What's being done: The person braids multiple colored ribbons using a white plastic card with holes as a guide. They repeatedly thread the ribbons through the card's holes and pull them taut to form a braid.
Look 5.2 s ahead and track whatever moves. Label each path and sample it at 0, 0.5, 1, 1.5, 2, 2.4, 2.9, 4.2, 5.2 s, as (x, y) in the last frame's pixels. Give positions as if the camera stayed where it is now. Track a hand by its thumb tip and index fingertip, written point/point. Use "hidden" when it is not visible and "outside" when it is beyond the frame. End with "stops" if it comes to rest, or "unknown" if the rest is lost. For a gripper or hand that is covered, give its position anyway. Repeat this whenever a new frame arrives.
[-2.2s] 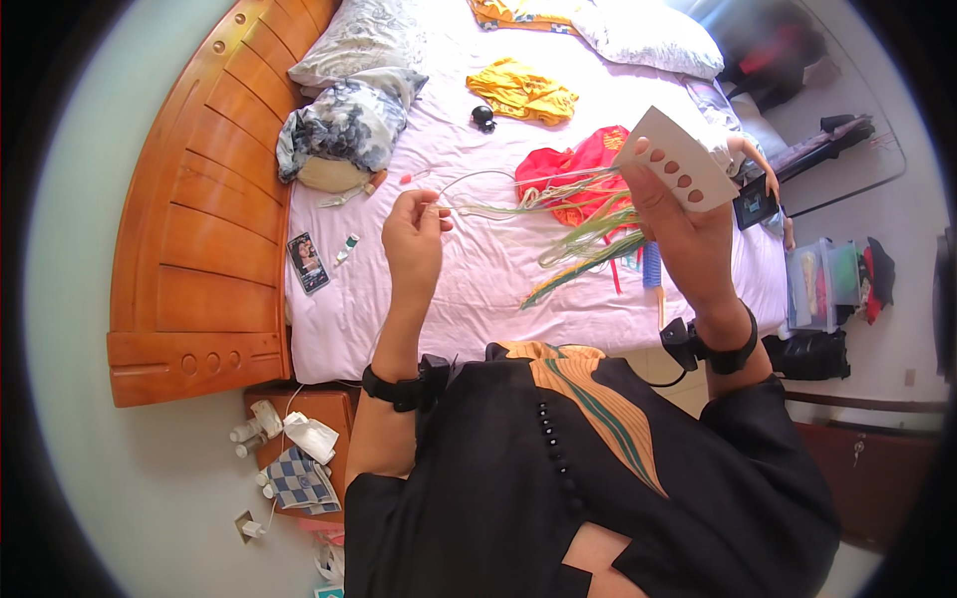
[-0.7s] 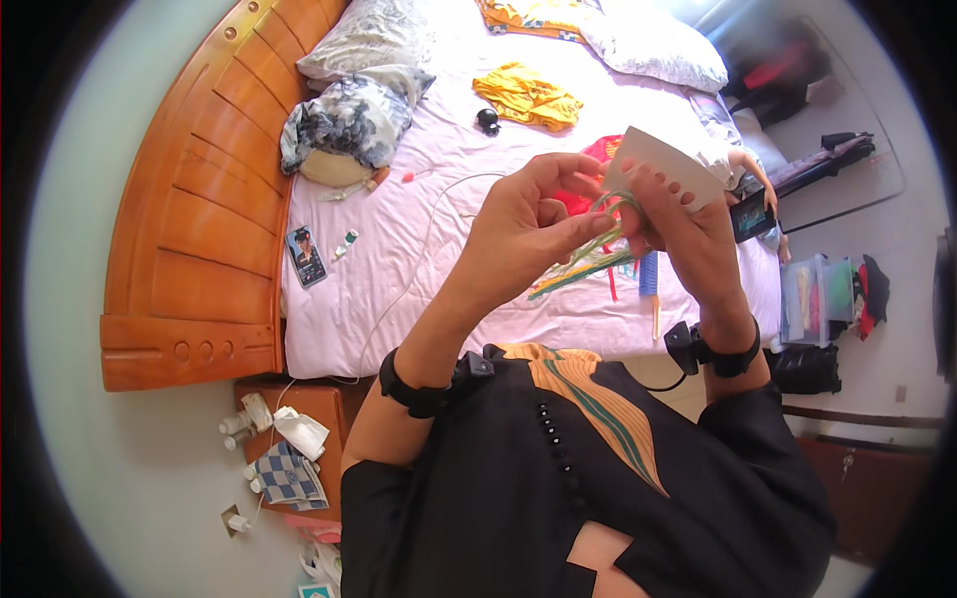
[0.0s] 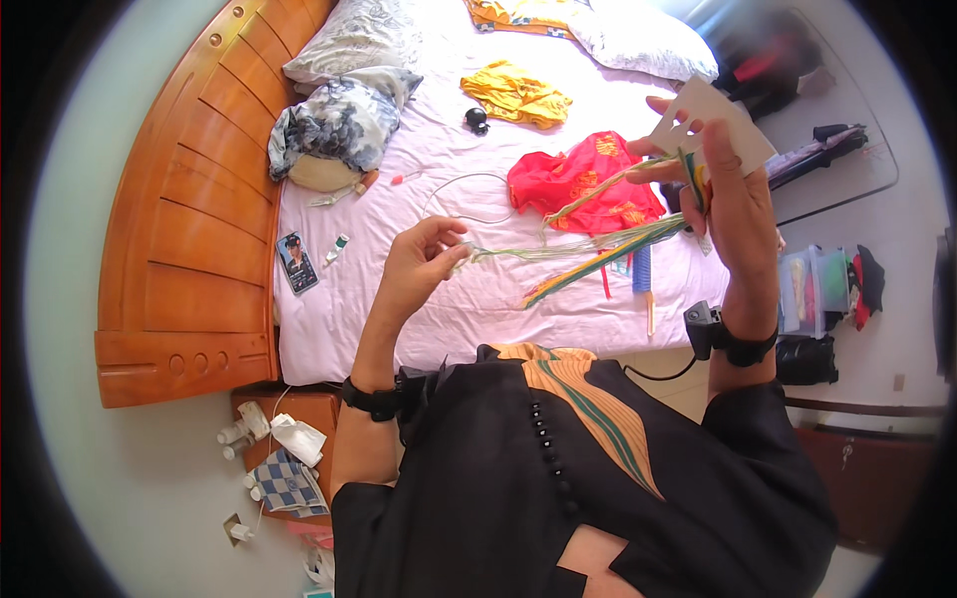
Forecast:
white card with holes: (715, 130) (736, 112) (742, 116) (748, 110) (713, 112) (669, 145) (643, 171) (649, 172) (692, 144)
bunch of colored ribbons: (606, 248) (616, 240) (621, 229) (610, 248) (608, 212) (618, 203) (614, 222) (601, 225) (587, 221)
left hand: (466, 252)/(466, 234) (461, 306)/(463, 292) (442, 316)/(441, 308) (435, 320)/(429, 311) (458, 255)/(457, 248) (591, 219)/(589, 206) (606, 208)/(581, 184) (577, 203)/(571, 187) (492, 263)/(505, 247)
right hand: (719, 123)/(664, 112) (757, 99)/(682, 82) (765, 99)/(687, 75) (772, 94)/(688, 70) (731, 88)/(656, 78) (688, 121)/(609, 115) (659, 153)/(591, 137) (660, 159)/(597, 141) (710, 125)/(640, 107)

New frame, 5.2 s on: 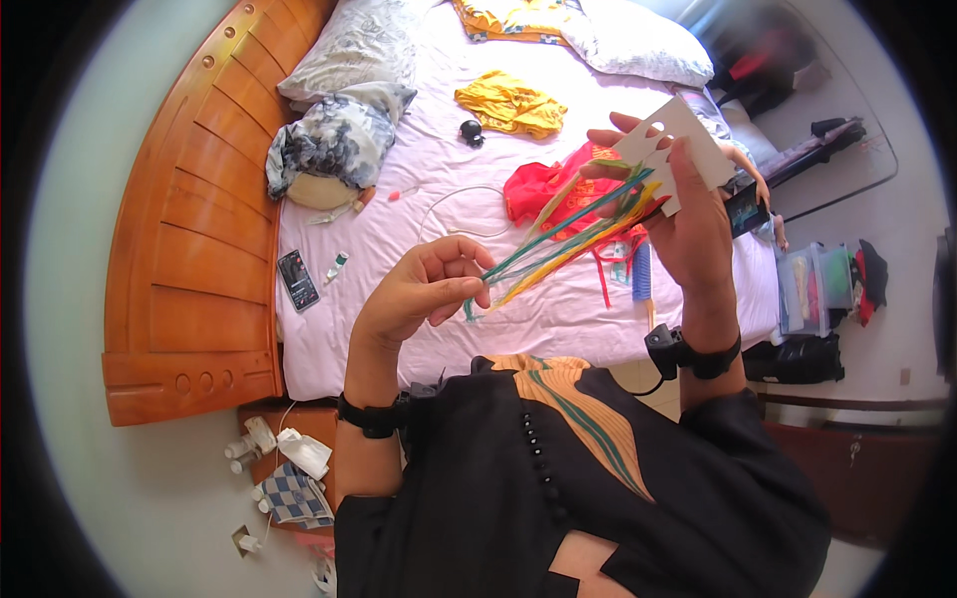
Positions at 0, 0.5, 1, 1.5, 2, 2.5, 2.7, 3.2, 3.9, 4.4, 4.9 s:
white card with holes: (674, 154) (721, 125) (756, 124) (741, 126) (651, 168) (613, 192) (611, 193) (623, 178) (662, 159) (693, 152) (719, 150)
bunch of colored ribbons: (568, 239) (584, 237) (600, 231) (634, 214) (567, 249) (528, 279) (525, 281) (552, 241) (550, 234) (577, 235) (584, 241)
left hand: (478, 283)/(491, 266) (447, 301)/(455, 284) (425, 323)/(424, 320) (428, 325)/(430, 324) (534, 226)/(529, 203) (581, 237)/(588, 177) (578, 238)/(587, 177) (546, 234)/(557, 197) (455, 250)/(462, 248) (424, 290)/(430, 288) (430, 316)/(437, 312)
right hand: (692, 134)/(620, 118) (737, 108)/(667, 82) (773, 109)/(708, 76) (757, 108)/(692, 84) (661, 147)/(599, 125) (616, 183)/(577, 176) (612, 181)/(575, 179) (627, 158)/(581, 149) (671, 141)/(589, 149) (717, 131)/(630, 124) (748, 129)/(654, 113)

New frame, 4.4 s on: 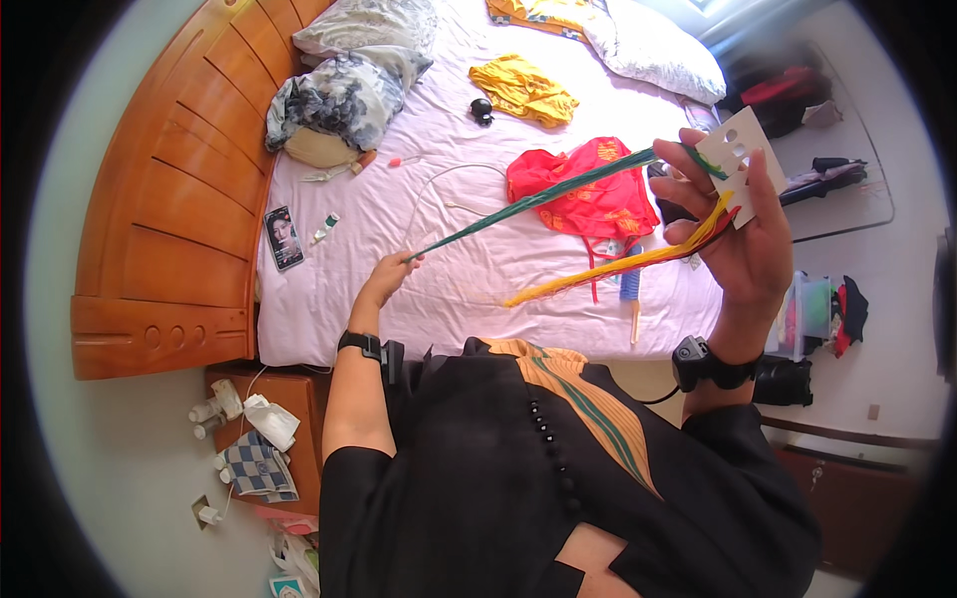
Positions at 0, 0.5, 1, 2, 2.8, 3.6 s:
white card with holes: (739, 164) (763, 168) (768, 176) (824, 185) (838, 184) (845, 200)
bunch of colored ribbons: (595, 224) (602, 231) (605, 241) (641, 249) (651, 241) (661, 248)
left hand: (418, 261)/(423, 260) (420, 289)/(427, 286) (432, 276)/(434, 254) (516, 279)/(522, 265) (489, 273)/(494, 272) (488, 269)/(495, 265)
right hand: (765, 150)/(683, 125) (791, 156)/(709, 121) (796, 158)/(706, 124) (855, 180)/(774, 113) (862, 181)/(796, 117) (869, 205)/(819, 141)

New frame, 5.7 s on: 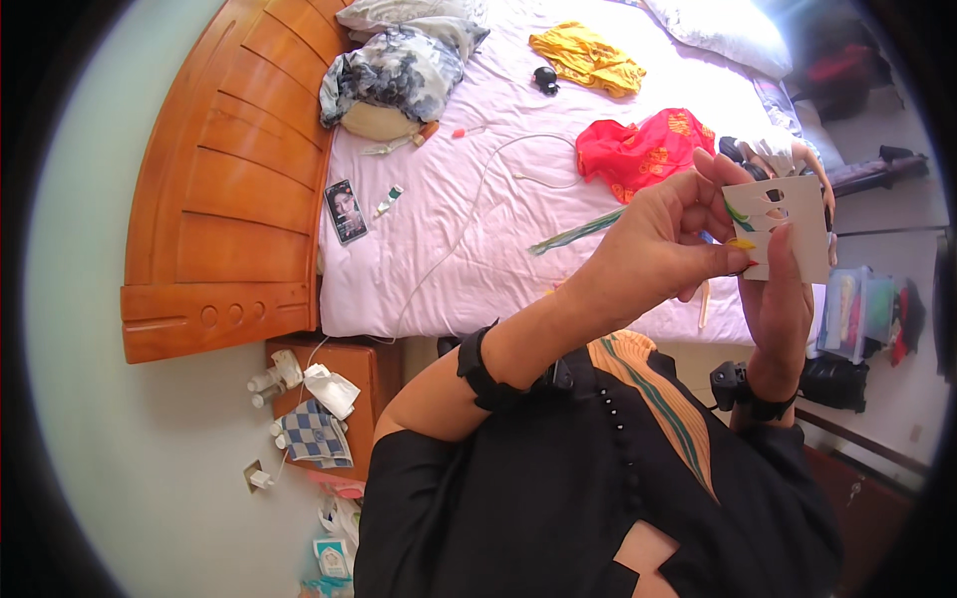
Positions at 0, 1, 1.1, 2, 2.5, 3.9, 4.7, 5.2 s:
white card with holes: (778, 227) (652, 203) (631, 206) (577, 190) (655, 167) (837, 193) (832, 198) (819, 196)
bunch of colored ribbons: (591, 229) (536, 208) (525, 211) (507, 211) (589, 194) (767, 255) (757, 266) (748, 263)
left hand: (748, 265)/(744, 210) (625, 244)/(627, 229) (603, 248)/(606, 235) (546, 230)/(552, 227) (550, 211)/(556, 208) (771, 215)/(768, 160) (770, 233)/(775, 167) (759, 238)/(767, 166)
right hand: (792, 218)/(770, 143) (652, 185)/(617, 190) (628, 194)/(600, 201) (573, 178)/(559, 197) (661, 153)/(621, 156) (850, 184)/(769, 181) (852, 189)/(763, 179) (832, 188)/(758, 210)

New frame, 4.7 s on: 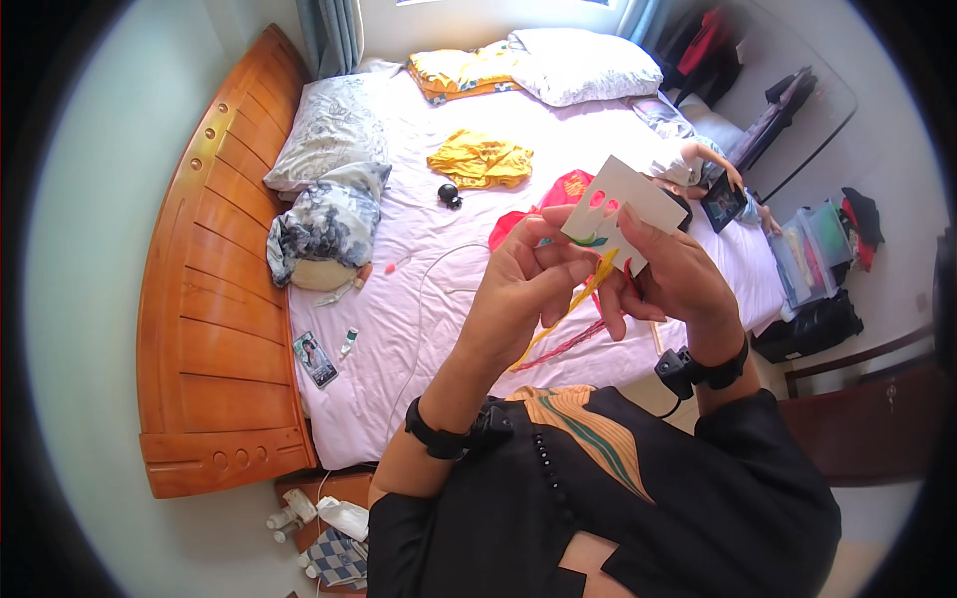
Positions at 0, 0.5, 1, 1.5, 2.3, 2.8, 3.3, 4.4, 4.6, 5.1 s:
white card with holes: (622, 212) (614, 217) (605, 221) (601, 220) (622, 210) (669, 184) (688, 173) (756, 257) stops
bunch of colored ribbons: (583, 299) (579, 300) (570, 304) (564, 306) (565, 276) (567, 267) (568, 268) (643, 307) (660, 306) (666, 295)
left hand: (586, 270)/(579, 215) (583, 277)/(577, 216) (579, 272)/(572, 221) (577, 277)/(573, 222) (547, 277)/(553, 247) (494, 290)/(497, 293) (422, 328)/(430, 340) (301, 393)/(286, 336) (295, 392)/(282, 353) (245, 405)/(230, 409)
right hand: (628, 196)/(564, 233) (615, 205)/(571, 257) (606, 212)/(557, 251) (604, 209)/(553, 241) (623, 197)/(559, 223) (674, 177)/(609, 190) (690, 166)/(630, 177) (764, 252)/(735, 233) (755, 254)/(725, 238) (756, 258)/(738, 234)

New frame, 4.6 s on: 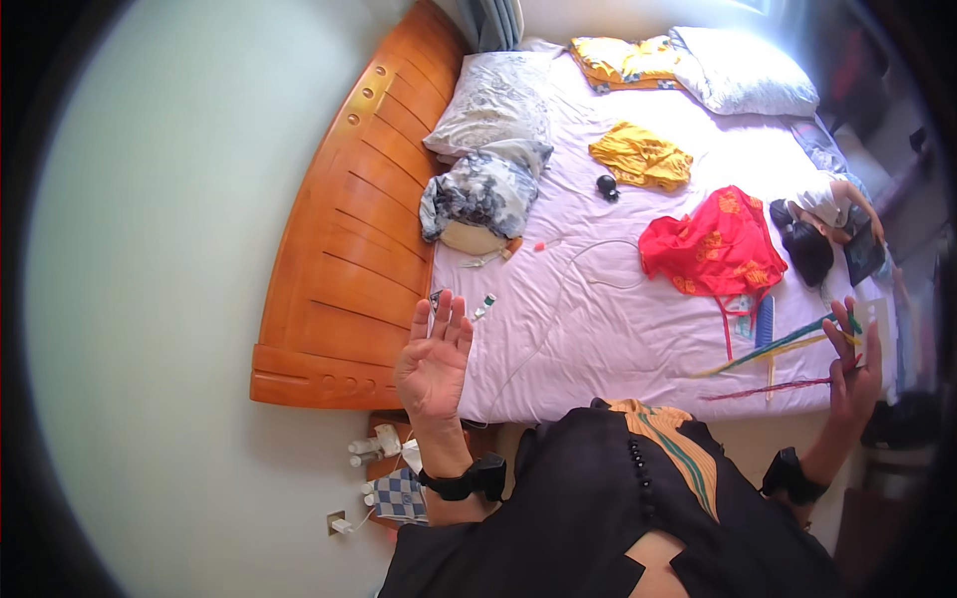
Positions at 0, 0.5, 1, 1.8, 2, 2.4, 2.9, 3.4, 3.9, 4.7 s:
white card with holes: (866, 329) (873, 326) (868, 319) (873, 325) (868, 327) (864, 323) (865, 338) (833, 316) (757, 281) (751, 272)
bunch of colored ribbons: (778, 353) (787, 343) (781, 334) (785, 342) (778, 343) (754, 341) (722, 361) (705, 353) (681, 323) (678, 315)
left hand: (427, 344)/(423, 307) (379, 346)/(363, 346) (376, 342)/(360, 344) (360, 346)/(349, 346) (362, 338)/(352, 338) (409, 319)/(404, 318) (431, 335)/(428, 333) (428, 340)/(425, 339) (431, 343)/(430, 341) (436, 336)/(437, 335)
right hand: (873, 326)/(852, 300) (873, 330)/(864, 299) (872, 314)/(858, 288) (874, 318)/(857, 294) (871, 319)/(853, 297) (864, 318)/(851, 296) (863, 331)/(849, 313) (833, 307)/(824, 304) (753, 274)/(750, 284) (749, 264)/(744, 275)

